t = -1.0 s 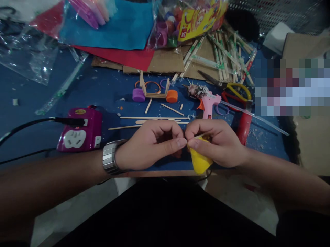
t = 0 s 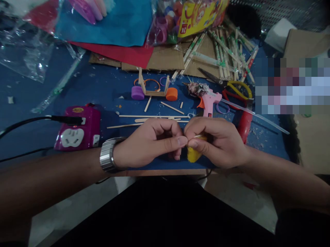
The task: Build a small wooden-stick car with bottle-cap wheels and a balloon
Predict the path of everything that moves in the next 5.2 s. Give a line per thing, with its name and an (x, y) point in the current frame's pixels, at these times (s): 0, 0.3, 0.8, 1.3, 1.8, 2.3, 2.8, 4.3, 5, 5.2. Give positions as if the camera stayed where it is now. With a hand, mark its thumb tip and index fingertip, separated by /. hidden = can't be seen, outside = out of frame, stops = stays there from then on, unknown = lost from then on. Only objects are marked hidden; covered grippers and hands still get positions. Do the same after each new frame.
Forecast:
small clear bag of yellow clay: (195, 150) (195, 151) (194, 149) (192, 152) (191, 152) (191, 152) (188, 152) (178, 130) (179, 144) (181, 145)
left hand: (198, 143)/(177, 146) (198, 146)/(177, 145) (200, 144)/(177, 148) (200, 150)/(177, 150) (199, 144)/(179, 153) (200, 150)/(178, 152) (195, 137)/(177, 150) (188, 134)/(177, 130) (183, 131)/(177, 140) (185, 134)/(179, 142)
right hand: (187, 146)/(190, 147) (188, 145)/(190, 146) (188, 146)/(191, 148) (188, 148)/(190, 149) (189, 149)/(190, 152) (190, 149)/(190, 148) (184, 151)/(186, 151) (183, 137)/(190, 132) (179, 141)/(185, 142) (179, 146)/(189, 145)

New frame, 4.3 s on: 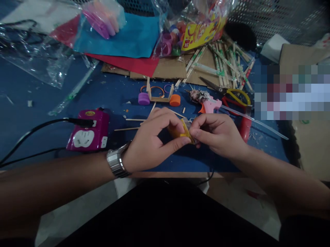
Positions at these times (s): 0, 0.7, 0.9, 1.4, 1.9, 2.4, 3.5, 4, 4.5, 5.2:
small clear bag of yellow clay: (181, 132) (182, 147) (184, 147) (187, 149) (189, 151) (187, 147) (187, 153) (188, 154) (188, 144) (186, 148)
left hand: (190, 137)/(180, 133) (186, 134)/(181, 143) (188, 137)/(182, 144) (187, 138)/(180, 147) (188, 139)/(178, 150) (199, 144)/(178, 152) (187, 144)/(173, 153) (187, 145)/(170, 155) (182, 140)/(172, 153) (182, 142)/(171, 153)
right hand: (186, 139)/(193, 135) (182, 143)/(188, 144) (182, 148)/(191, 147) (185, 146)/(197, 151) (186, 143)/(203, 153) (186, 146)/(190, 151) (186, 149)/(199, 157) (189, 148)/(204, 156) (192, 143)/(205, 149) (192, 144)/(203, 151)

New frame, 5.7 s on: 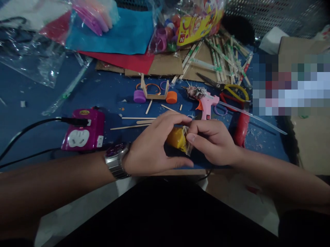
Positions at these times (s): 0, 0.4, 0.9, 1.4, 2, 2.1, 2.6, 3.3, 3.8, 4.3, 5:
small clear bag of yellow clay: (178, 139) (174, 138) (174, 135) (173, 136) (173, 134) (172, 132) (173, 134) stops
left hand: (195, 166)/(192, 123) (192, 155)/(190, 130) (193, 151)/(188, 125) (193, 152)/(188, 125) (192, 148)/(185, 123) (192, 147)/(185, 123) (190, 148)/(185, 122) (191, 150)/(188, 126) (191, 148)/(188, 126) (192, 150)/(188, 125) (191, 149)/(188, 122)
right hand: (184, 138)/(194, 147) (186, 136)/(198, 145) (197, 137)/(199, 140) (190, 155)/(177, 137) (192, 147)/(179, 130) (189, 147)/(179, 128) (191, 146)/(178, 135) (193, 150)/(179, 144) (192, 151)/(178, 140) (199, 153)/(178, 143) (200, 143)/(183, 134)

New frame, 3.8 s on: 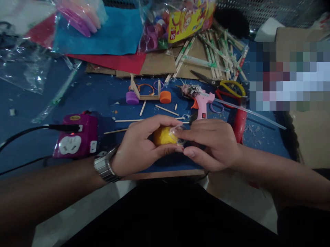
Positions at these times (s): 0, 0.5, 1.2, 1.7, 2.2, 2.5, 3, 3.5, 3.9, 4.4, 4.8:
small clear bag of yellow clay: (167, 136) (167, 137) (169, 136) (164, 124) (165, 118) (173, 121) (175, 124) (174, 132) (175, 137) (176, 127) (174, 136)
left hand: (186, 150)/(182, 126) (187, 152)/(182, 125) (186, 150)/(182, 122) (183, 137)/(176, 117) (179, 133)/(175, 112) (174, 130)/(183, 121) (168, 118)/(165, 119) (173, 125)/(167, 129) (176, 127)/(168, 130) (169, 120)/(161, 126) (170, 120)/(165, 127)
right hand: (185, 153)/(171, 141) (191, 155)/(171, 145) (192, 145)/(176, 135) (198, 113)/(179, 113) (178, 137)/(182, 119) (176, 133)/(184, 114) (183, 120)/(190, 120) (179, 132)/(191, 130) (176, 134)/(189, 131) (184, 126)/(194, 126) (181, 134)/(187, 137)

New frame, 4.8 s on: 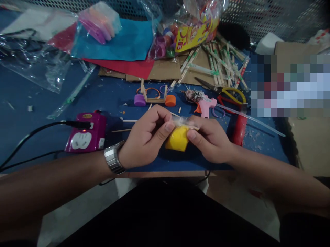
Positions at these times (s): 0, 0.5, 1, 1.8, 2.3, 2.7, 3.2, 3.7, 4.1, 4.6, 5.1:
small clear bag of yellow clay: (178, 137) (187, 138) (181, 146) (182, 146) (181, 138) (181, 139) (180, 139) (183, 142) (185, 141) (185, 139) (179, 128)
left hand: (176, 122)/(171, 127) (181, 132)/(180, 141) (184, 134)/(185, 143) (182, 134)/(178, 145) (179, 129)/(171, 141) (171, 128)/(161, 145) (177, 130)/(174, 141) (181, 134)/(180, 146) (181, 135)/(184, 145) (181, 134)/(180, 145) (170, 123)/(175, 135)
right hand: (186, 134)/(190, 138) (192, 127)/(198, 140) (182, 137)/(187, 149) (185, 133)/(192, 146) (190, 137)/(189, 143) (189, 134)/(195, 145) (188, 139)/(190, 148) (187, 136)/(189, 144) (188, 134)/(187, 141) (190, 135)/(198, 146) (185, 154)/(187, 148)

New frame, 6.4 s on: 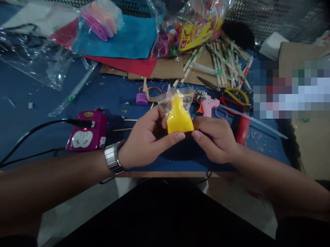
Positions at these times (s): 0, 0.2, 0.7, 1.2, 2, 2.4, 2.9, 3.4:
small clear bag of yellow clay: (179, 115) (179, 115) (179, 115) (183, 120) (187, 127) (190, 130) (192, 130) (193, 129)
left hand: (185, 137)/(173, 122) (185, 137)/(171, 124) (186, 138)/(168, 127) (181, 129)/(171, 132) (188, 139)/(182, 146) (189, 142)/(187, 143) (190, 145)/(189, 146) (187, 145)/(187, 151)
right hand: (191, 133)/(192, 141) (193, 131)/(196, 143) (194, 132)/(195, 141) (193, 138)/(201, 148) (195, 143)/(197, 144) (183, 151)/(187, 148) (183, 158)/(184, 150) (185, 156)/(183, 152)

